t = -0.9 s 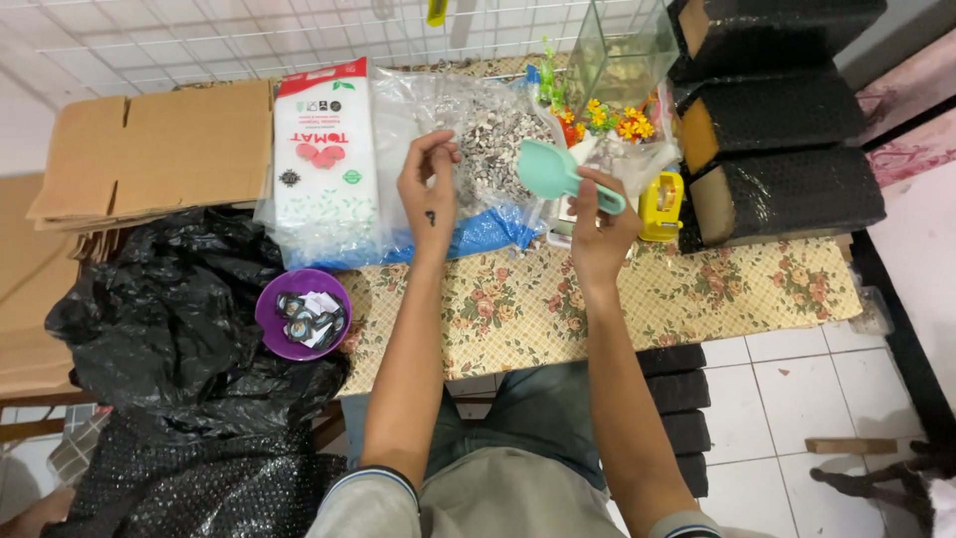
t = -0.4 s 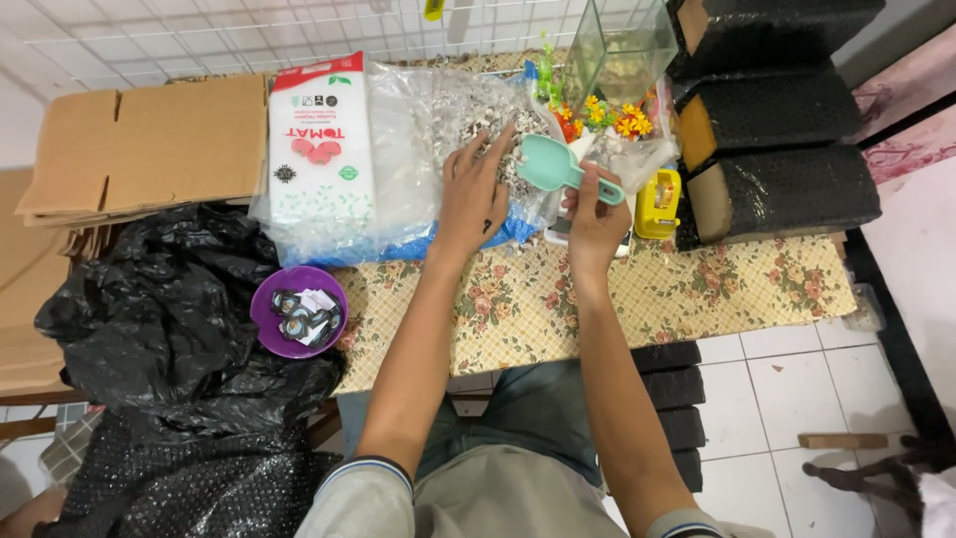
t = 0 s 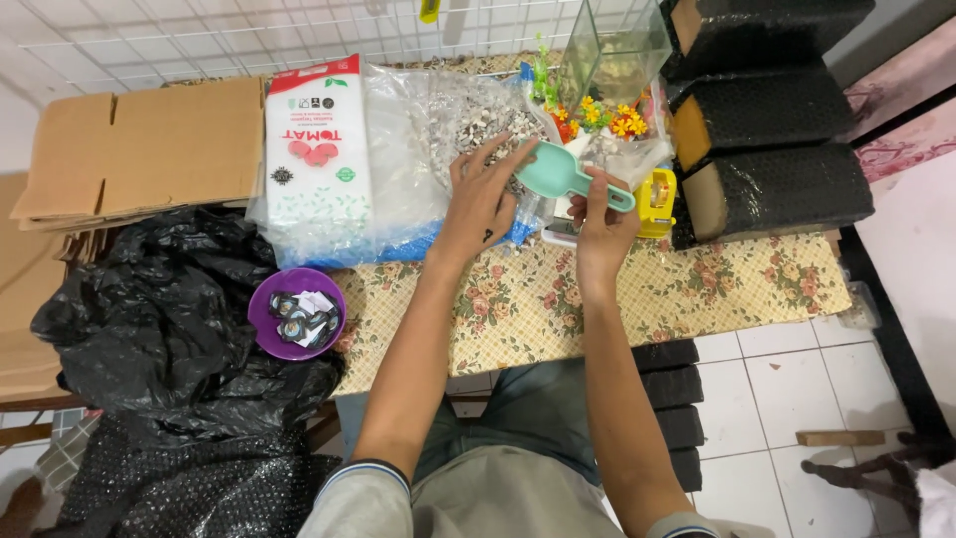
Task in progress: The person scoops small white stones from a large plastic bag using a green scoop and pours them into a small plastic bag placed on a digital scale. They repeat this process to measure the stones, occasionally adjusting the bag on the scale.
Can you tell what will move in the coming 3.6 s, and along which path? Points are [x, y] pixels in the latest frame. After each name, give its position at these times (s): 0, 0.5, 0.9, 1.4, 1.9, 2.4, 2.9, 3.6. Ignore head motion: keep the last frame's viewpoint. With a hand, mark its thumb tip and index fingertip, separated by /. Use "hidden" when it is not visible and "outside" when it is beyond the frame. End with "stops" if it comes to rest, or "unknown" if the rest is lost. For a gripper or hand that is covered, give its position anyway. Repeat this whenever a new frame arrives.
mint green plastic scoop: [566, 175] [597, 176] [755, 197] [703, 173] [672, 183] [518, 181] [398, 98] [367, 54]
small clear plastic bag of stones: [618, 152] [618, 152] [618, 152] [619, 161] [598, 167] stops
left hand: [502, 194]/[536, 139] [486, 181]/[513, 132] [572, 205]/[602, 203] [581, 199]/[614, 161] [556, 157]/[578, 131] [502, 165]/[527, 152] [377, 145]/[333, 100] [419, 171]/[434, 160]
right hand: [601, 178]/[588, 170] [646, 188]/[626, 181] [815, 212]/[783, 207] [734, 187]/[723, 174] [739, 171]/[717, 167] [545, 165]/[546, 118] [391, 155]/[428, 90] [439, 141]/[451, 110]

